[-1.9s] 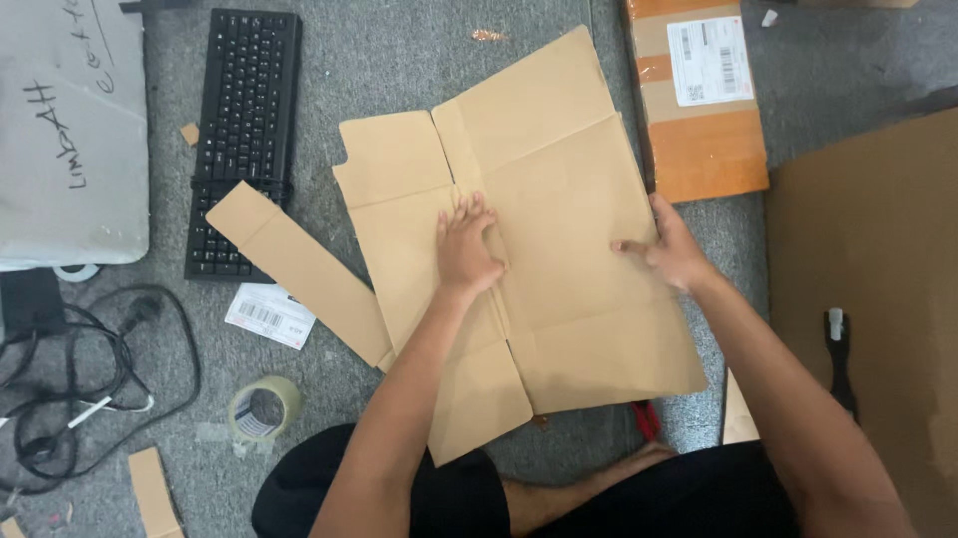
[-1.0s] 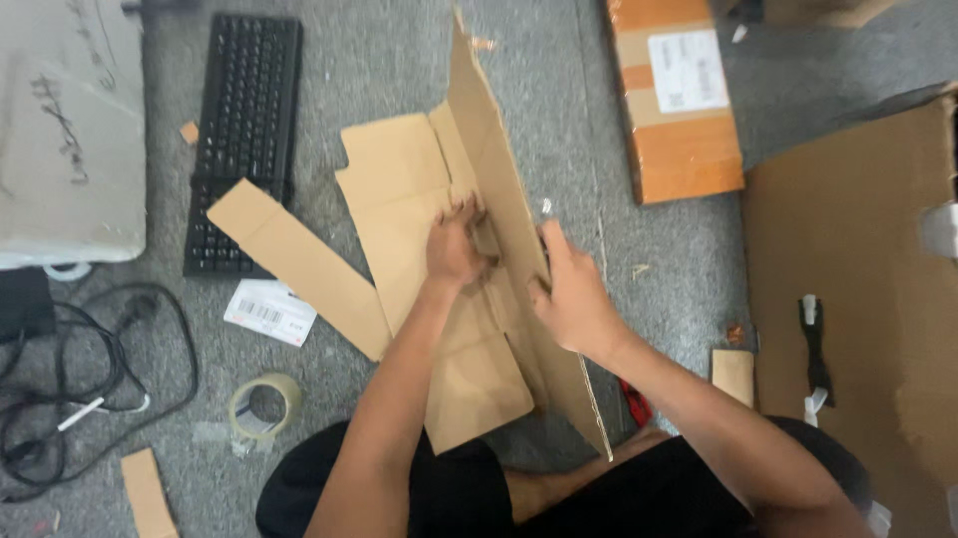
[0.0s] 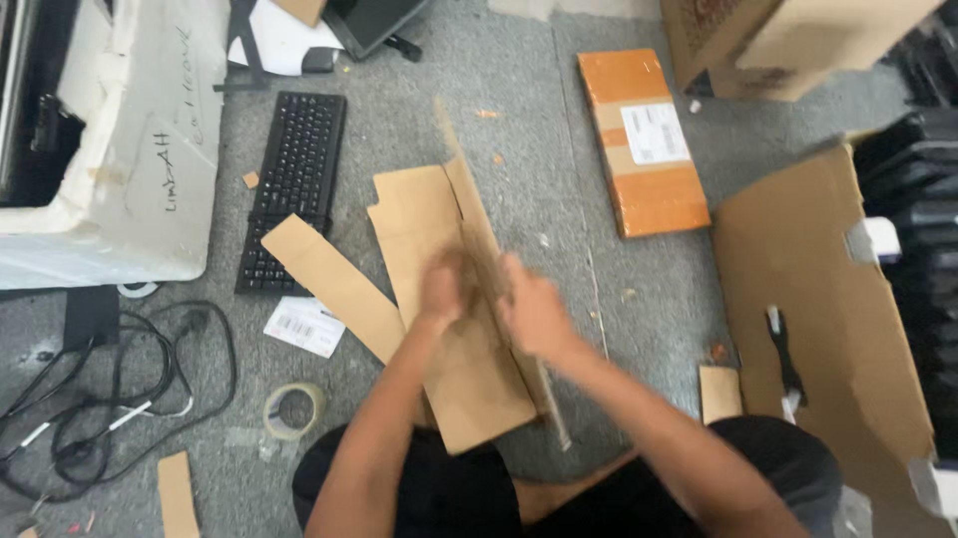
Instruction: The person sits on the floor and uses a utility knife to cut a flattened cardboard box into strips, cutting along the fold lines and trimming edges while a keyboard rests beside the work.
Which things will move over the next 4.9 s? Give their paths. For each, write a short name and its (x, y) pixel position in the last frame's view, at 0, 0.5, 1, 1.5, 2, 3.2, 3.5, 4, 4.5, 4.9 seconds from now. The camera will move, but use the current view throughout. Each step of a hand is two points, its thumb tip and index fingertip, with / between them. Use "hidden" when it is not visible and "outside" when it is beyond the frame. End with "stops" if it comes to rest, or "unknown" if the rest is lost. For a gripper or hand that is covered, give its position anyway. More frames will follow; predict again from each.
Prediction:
large flattened cardboard box: (467, 291) (526, 264) (556, 274) (552, 285) (501, 249) (453, 191) stops
red utility knife: (629, 407) (629, 407) (629, 407) (629, 407) (633, 406) (515, 273) (487, 286) (481, 285) (455, 275) (420, 276)
left hand: (477, 284)/(459, 246) (472, 307)/(466, 299) (509, 346)/(485, 299) (438, 299)/(442, 283) (381, 249)/(362, 247) (361, 258)/(351, 239) (351, 243)/(325, 225) (456, 319)/(410, 282) (460, 330)/(413, 284) (460, 329)/(414, 281)
right hand: (503, 306)/(507, 262) (599, 242)/(564, 207) (592, 213)/(583, 209) (633, 284)/(677, 248) (603, 391)/(628, 380) (506, 272)/(514, 267) (485, 289)/(492, 284) (485, 295)/(491, 287) (462, 284)/(469, 278) (430, 287)/(437, 277)

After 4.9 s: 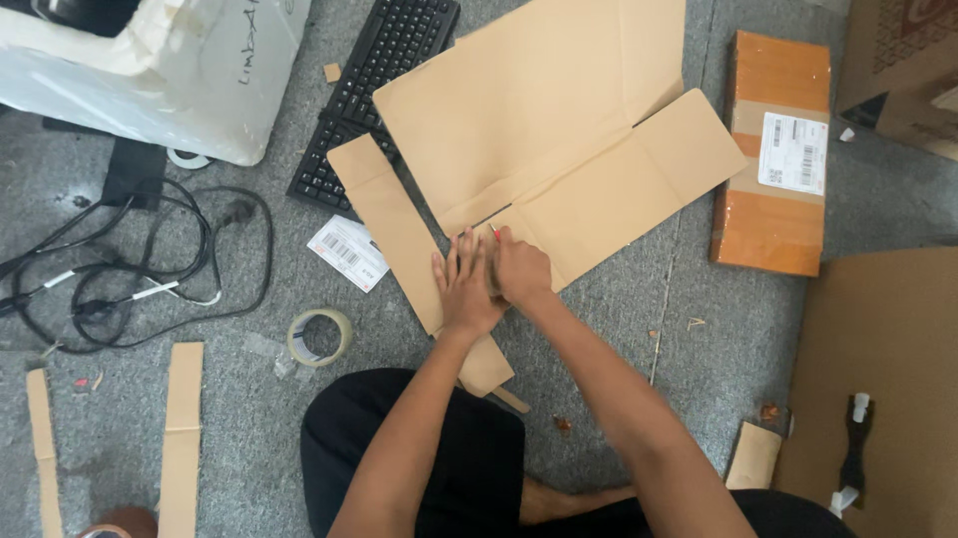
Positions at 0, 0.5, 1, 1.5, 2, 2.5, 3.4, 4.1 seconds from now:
large flattened cardboard box: (557, 142) (558, 146) (562, 142) (570, 134) (574, 134) (567, 129) (519, 179) (517, 183)
black keyboard: (370, 102) (370, 102) (370, 102) (372, 89) (365, 87) (263, 164) (603, 246) (602, 235)
red utility knife: (498, 236) (521, 232) (550, 255) (552, 259) (556, 254) (594, 273) (623, 386) (652, 301)
wide cardboard strip: (410, 254) (410, 254) (402, 250) (363, 300) (353, 286) stops
left hand: (511, 299)/(479, 234) (513, 302)/(473, 233) (483, 292)/(461, 239) (387, 196)/(319, 144) (386, 166)/(317, 77) (290, 292)/(212, 214) (583, 321)/(580, 249) (568, 319)/(570, 249)
right hand: (493, 246)/(504, 238) (512, 223)/(512, 221) (542, 225)/(535, 237) (521, 247)/(535, 250) (516, 253)/(537, 248) (548, 258)/(586, 263) (622, 344)/(630, 349) (621, 275)/(633, 291)

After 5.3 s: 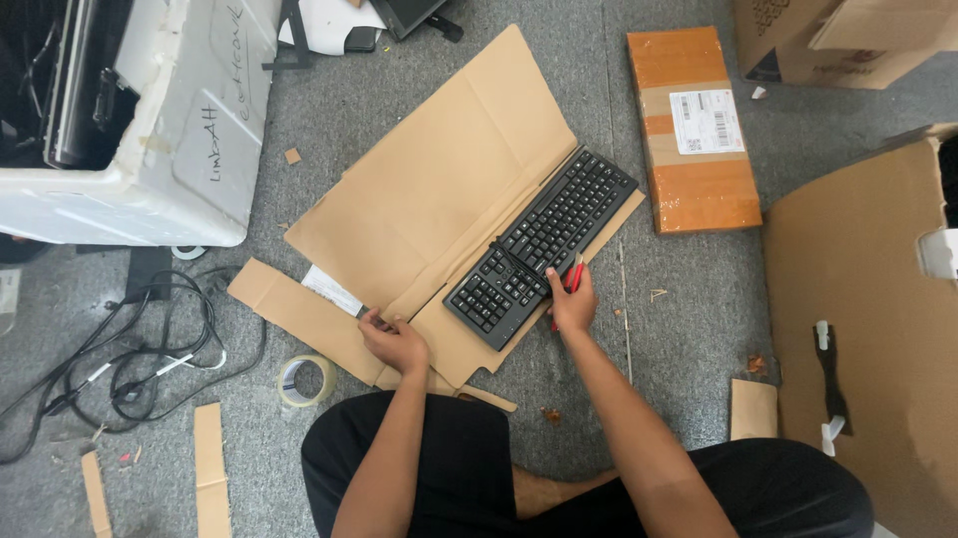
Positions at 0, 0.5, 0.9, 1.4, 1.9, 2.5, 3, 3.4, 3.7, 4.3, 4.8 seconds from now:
large flattened cardboard box: (457, 209) (457, 209) (459, 206) (488, 180) (490, 171) (494, 178) (496, 182) (494, 184) (492, 187) stops
black keyboard: (542, 247) (534, 244) (591, 255) (690, 309) stops
red utility knife: (572, 282) (568, 270) (644, 276) (744, 307) (492, 290) (453, 275) (491, 313) (502, 334) (493, 327) stops
left hand: (396, 311)/(370, 303) (397, 310)/(376, 302) (397, 300)/(368, 288) (442, 304)/(406, 273) (471, 316)/(438, 278) (470, 328)/(437, 279) stops
right hand: (546, 261)/(570, 254) (537, 256)/(560, 253) (611, 259)/(629, 250) (712, 306)/(725, 287) (492, 298)/(497, 284) (447, 273)/(458, 271) (488, 318)/(497, 312) (501, 342)/(509, 337) (494, 336)/(501, 331) stops

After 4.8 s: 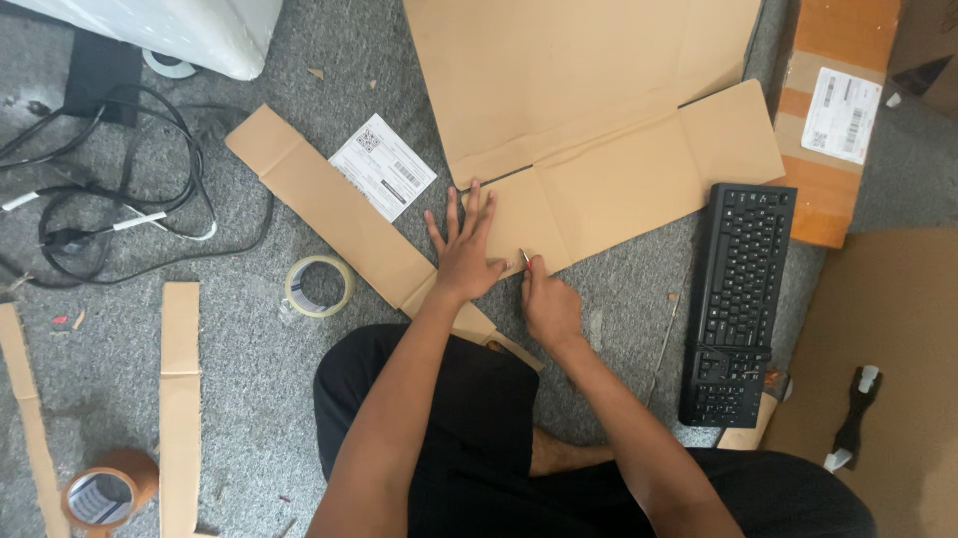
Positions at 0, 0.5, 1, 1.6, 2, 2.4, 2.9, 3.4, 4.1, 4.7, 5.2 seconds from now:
large flattened cardboard box: (596, 112) (599, 122) (602, 138) (596, 117) (596, 117) (595, 116) (594, 117) (595, 122) (597, 130) stops
red utility knife: (527, 263) (525, 262) (526, 276) (543, 304) (516, 220) (539, 232) (509, 202) (524, 247) (518, 237) (503, 193) (499, 194)
right hand: (525, 273)/(533, 269) (524, 274)/(531, 268) (531, 286)/(534, 279) (540, 309)/(548, 305) (514, 230)/(523, 225) (534, 240)/(542, 238) (505, 210)/(514, 203) (523, 255)/(530, 254) (512, 245)/(522, 243) (497, 199)/(508, 199) (496, 202)/(507, 198)

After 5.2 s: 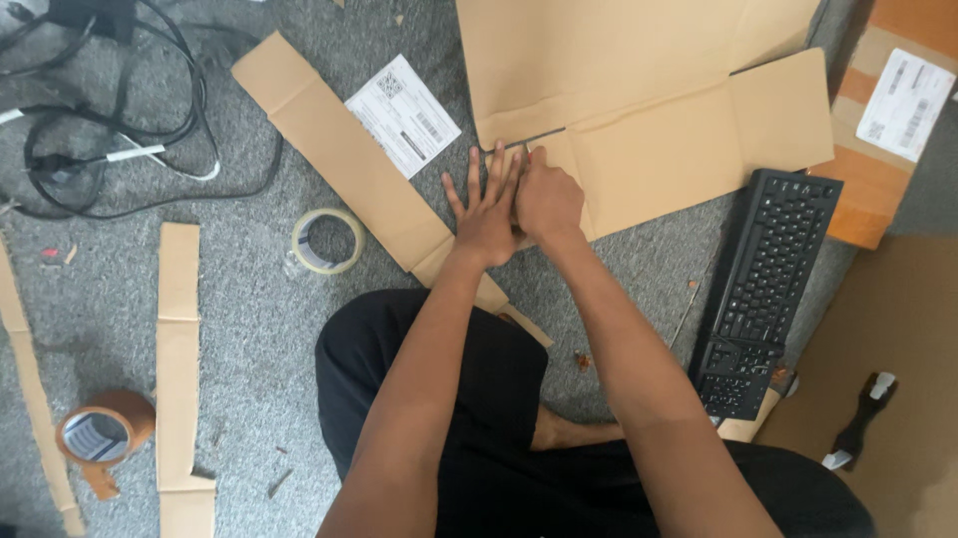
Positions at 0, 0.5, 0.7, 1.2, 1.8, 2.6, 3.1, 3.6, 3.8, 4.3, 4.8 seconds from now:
large flattened cardboard box: (644, 97) (642, 118) (642, 118) (643, 114) (639, 67) (644, 97) (646, 108) (635, 53) (638, 56) (645, 63) (642, 89)
red utility knife: (527, 155) (531, 182) (539, 207) (550, 247) (543, 181) (527, 155) (547, 226) (568, 283) (555, 204) (530, 154) (543, 202)
right hand: (523, 164)/(535, 161) (532, 194)/(540, 191) (538, 221)/(547, 217) (547, 257)/(557, 250) (537, 191)/(548, 185) (522, 159)/(535, 159) (547, 224)/(555, 225) (561, 276)/(573, 272) (548, 201)/(558, 200) (522, 150)/(533, 156) (544, 209)/(551, 201)

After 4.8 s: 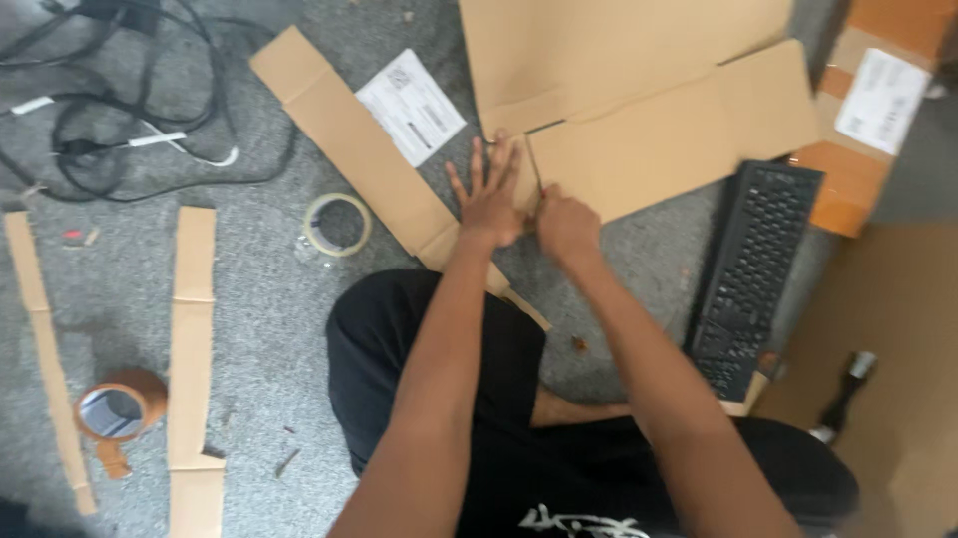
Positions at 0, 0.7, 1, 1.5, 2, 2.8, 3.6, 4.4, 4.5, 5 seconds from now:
large flattened cardboard box: (636, 87) (644, 35) (641, 33) (639, 51) (648, 43) (650, 36) (633, 64) (631, 59) (626, 71) (597, 40)
red utility knife: (542, 194) (599, 283) (605, 238) (602, 243) (604, 241) (601, 241) (602, 267) (620, 256) (621, 261) (765, 252)
short cardboard offcut: hidden (588, 205) (613, 204) (674, 220) (706, 229) (736, 299) stops
left hand: (537, 220)/(515, 141) (548, 210)/(540, 196) (564, 212)/(555, 214) (514, 197)/(512, 197) (561, 216)/(549, 218) (491, 185)/(478, 188) (524, 197)/(469, 143) (500, 122)/(489, 96) (488, 133)/(472, 89) (460, 108)/(433, 64)
right hand: (543, 201)/(550, 194) (586, 243)/(583, 255) (578, 206)/(591, 202) (579, 213)/(594, 215) (578, 210)/(593, 210) (580, 211)/(589, 209) (580, 239)/(595, 239) (601, 230)/(630, 222) (601, 239)/(623, 232) (706, 251)/(774, 245)

